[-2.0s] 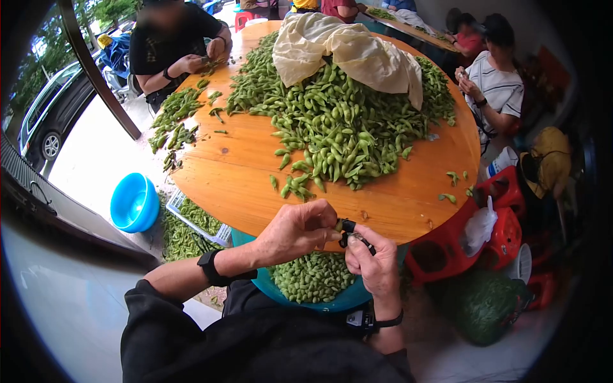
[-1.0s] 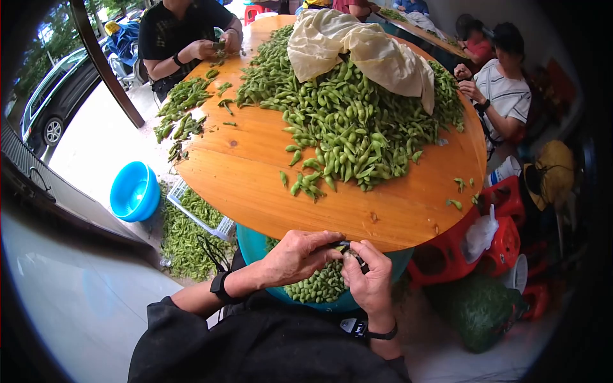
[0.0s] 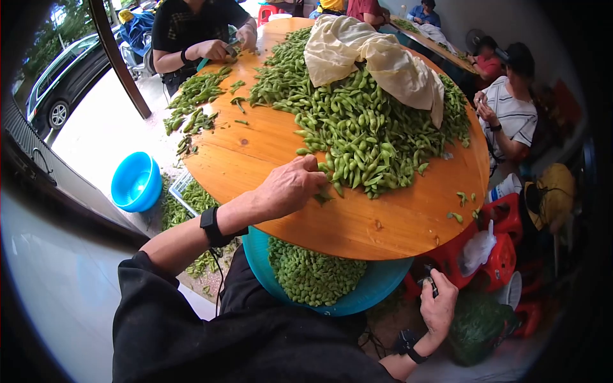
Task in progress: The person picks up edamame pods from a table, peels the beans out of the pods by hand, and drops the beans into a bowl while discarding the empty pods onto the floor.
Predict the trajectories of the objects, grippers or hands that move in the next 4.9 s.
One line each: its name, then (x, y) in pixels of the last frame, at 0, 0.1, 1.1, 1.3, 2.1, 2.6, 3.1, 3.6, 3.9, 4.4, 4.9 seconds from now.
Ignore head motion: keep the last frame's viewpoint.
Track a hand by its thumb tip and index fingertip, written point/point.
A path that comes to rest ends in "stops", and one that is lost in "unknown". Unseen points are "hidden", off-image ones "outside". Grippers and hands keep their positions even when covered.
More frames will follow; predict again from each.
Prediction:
small black pod-shelling tool: (428, 282) (420, 273) (353, 249) (354, 246) (355, 242) (438, 288) (377, 253) (350, 243) (350, 253) (355, 261) (348, 248)
green edamame pod: hidden (320, 184) (352, 258) (349, 252) (345, 244) hidden hidden hidden hidden hidden hidden
green edamame pod: (338, 190) (338, 190) (338, 190) (338, 190) (338, 190) (339, 189) (355, 218) (347, 245) (347, 257) (347, 259) (340, 246)
left hand: (314, 188)/(325, 182) (314, 189)/(324, 184) (340, 261)/(337, 263) (348, 262)/(340, 261) (338, 251)/(350, 246) (331, 209)/(344, 202) (345, 224)/(345, 215) (335, 253)/(336, 247) (338, 264)/(333, 256) (346, 260)/(348, 250) (335, 255)/(352, 242)
right hand: (428, 282)/(431, 272) (417, 277)/(419, 266) (362, 256)/(353, 253) (357, 255)/(351, 250) (356, 251)/(358, 241) (434, 294)/(436, 283) (375, 263)/(373, 254) (353, 255)/(343, 240) (355, 261)/(348, 257) (350, 265)/(350, 255) (346, 260)/(348, 248)

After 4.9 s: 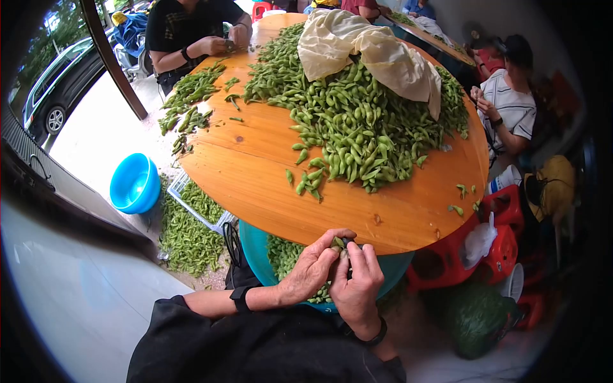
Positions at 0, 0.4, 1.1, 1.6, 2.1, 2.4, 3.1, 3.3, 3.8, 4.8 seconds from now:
small black pod-shelling tool: (347, 244) (347, 243) (428, 284) (351, 241) (344, 234) (346, 240) (343, 251) (343, 254) (339, 252) (375, 252)
green edamame pod: (301, 188) (301, 188) (298, 187) (300, 186) (337, 239) (338, 250) (335, 252) (331, 259) (331, 257) hidden
green edamame pod: (289, 176) (289, 176) (289, 176) (289, 176) (289, 176) (289, 176) (289, 176) (289, 176) (289, 176) (297, 191)
left hand: (334, 251)/(351, 237) (336, 251)/(350, 243) (299, 195)/(295, 186) (293, 186)/(291, 185) (326, 239)/(328, 236) (330, 244)/(326, 253) (333, 255)/(325, 266) (329, 249)/(329, 269) (331, 259)/(337, 262) (291, 198)/(290, 193)
right hand: (344, 256)/(347, 244) (344, 253)/(347, 243) (426, 293)/(429, 282) (354, 251)/(353, 239) (345, 246)/(340, 233) (347, 251)/(342, 243) (342, 261)/(343, 253) (341, 264)/(341, 258) (341, 264)/(341, 253) (377, 264)/(378, 253)

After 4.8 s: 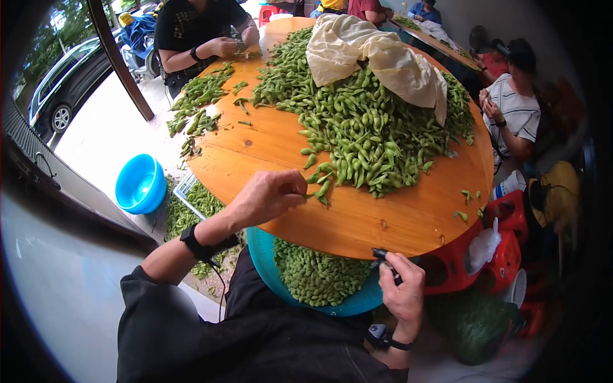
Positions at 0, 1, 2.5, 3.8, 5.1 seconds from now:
small black pod-shelling tool: (381, 257) (347, 268) (374, 244) (354, 265) (452, 290)
green edamame pod: (306, 196) (336, 273) hidden hidden hidden
green edamame pod: (313, 178) (313, 178) (351, 219) (348, 264) hidden
left hand: (299, 203)/(299, 197) (330, 276)/(332, 270) (343, 227)/(338, 221) (336, 272)/(343, 259) (309, 205)/(309, 195)
right hand: (383, 268)/(384, 258) (353, 278)/(351, 270) (373, 257)/(369, 245) (352, 272)/(350, 263) (449, 289)/(457, 277)

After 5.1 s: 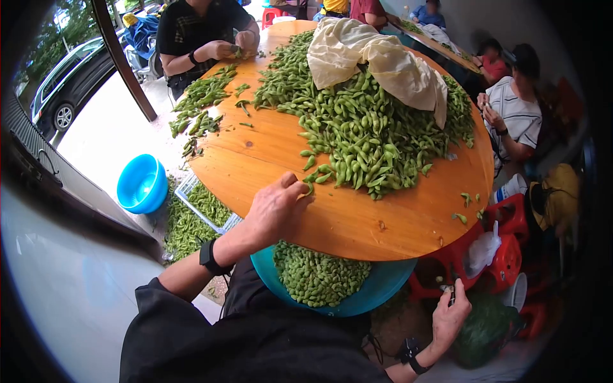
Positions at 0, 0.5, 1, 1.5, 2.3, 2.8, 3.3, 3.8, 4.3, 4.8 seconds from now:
small black pod-shelling tool: (450, 292) (361, 240) (354, 248) (359, 258) (421, 299) (426, 285) (408, 280) (356, 243) (353, 253) (359, 258)
green edamame pod: (308, 190) (348, 236) (348, 253) (355, 262) (408, 304) hidden hidden hidden hidden hidden
green edamame pod: hidden (311, 178) (311, 178) (311, 178) (311, 178) (311, 178) (310, 163) (346, 245) (349, 258) (352, 261)
left hand: (308, 205)/(308, 196) (338, 238)/(338, 239) (343, 256)/(339, 259) (350, 264)/(348, 259) (333, 311)/(341, 305) (322, 236)/(317, 192) (305, 178)/(307, 173) (338, 247)/(339, 243) (342, 260)/(338, 253) (340, 266)/(345, 253)
right hand: (447, 292)/(456, 279) (361, 253)/(358, 242) (355, 260)/(350, 251) (361, 271)/(363, 258) (421, 309)/(422, 300) (425, 293)/(427, 288) (411, 283)/(410, 279) (355, 258)/(349, 245) (354, 264)/(350, 251) (357, 270)/(360, 258)

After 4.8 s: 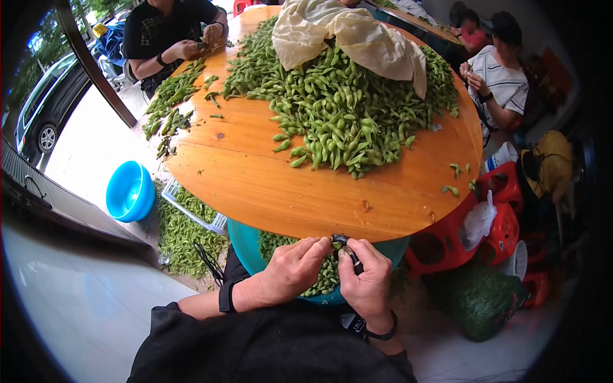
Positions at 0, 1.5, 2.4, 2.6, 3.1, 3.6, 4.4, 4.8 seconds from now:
small black pod-shelling tool: (343, 242) (417, 281) (330, 223) (328, 232) (341, 250) (340, 252) (436, 251) (422, 250)
green edamame pod: (336, 246) (408, 284) hidden hidden hidden hidden hidden hidden
green edamame pod: (299, 162) (299, 162) (327, 226) (324, 237) (322, 265) (334, 267) hidden hidden
handful of green edamame pods: hidden hidden hidden hidden (290, 147) (290, 147) (309, 166) (317, 192)
left hand: (324, 252)/(327, 239) (301, 222)/(307, 217) (318, 233)/(317, 225) (317, 243)/(311, 234) (315, 269)/(316, 269) (321, 276)/(326, 265) (299, 175)/(310, 159) (302, 199)/(312, 185)
right hand: (343, 255)/(344, 243) (420, 289)/(419, 279) (331, 237)/(325, 227) (334, 243)/(327, 233) (347, 263)/(344, 252) (334, 270)/(342, 254) (432, 257)/(438, 251) (421, 257)/(426, 249)

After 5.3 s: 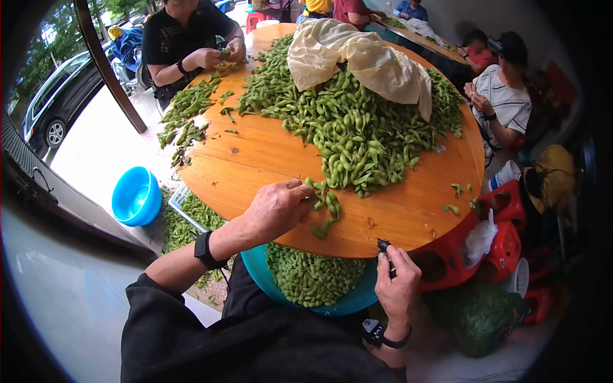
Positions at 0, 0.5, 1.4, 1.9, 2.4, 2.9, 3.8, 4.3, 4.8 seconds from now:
small black pod-shelling tool: (385, 248) (350, 230) (345, 249) (379, 265) (426, 288) (376, 263) (358, 266) (353, 268) (351, 267)
green edamame pod: (310, 198) (328, 217) (343, 254) (383, 248) (394, 268) (365, 281) (351, 281) (344, 286) (342, 282)
left hand: (305, 205)/(310, 194) (322, 219)/(323, 215) (335, 256)/(332, 247) (377, 249)/(374, 247) (387, 267)/(386, 268) (363, 286)/(364, 282) (351, 285)/(347, 289) (344, 286)/(340, 289) (341, 281)/(337, 288)
right hand: (383, 256)/(386, 247) (350, 242)/(349, 230) (346, 260)/(345, 253) (381, 275)/(383, 265) (423, 283)/(430, 274) (368, 273)/(377, 263) (350, 276)/(352, 270) (343, 273)/(351, 266) (343, 277)/(342, 267)

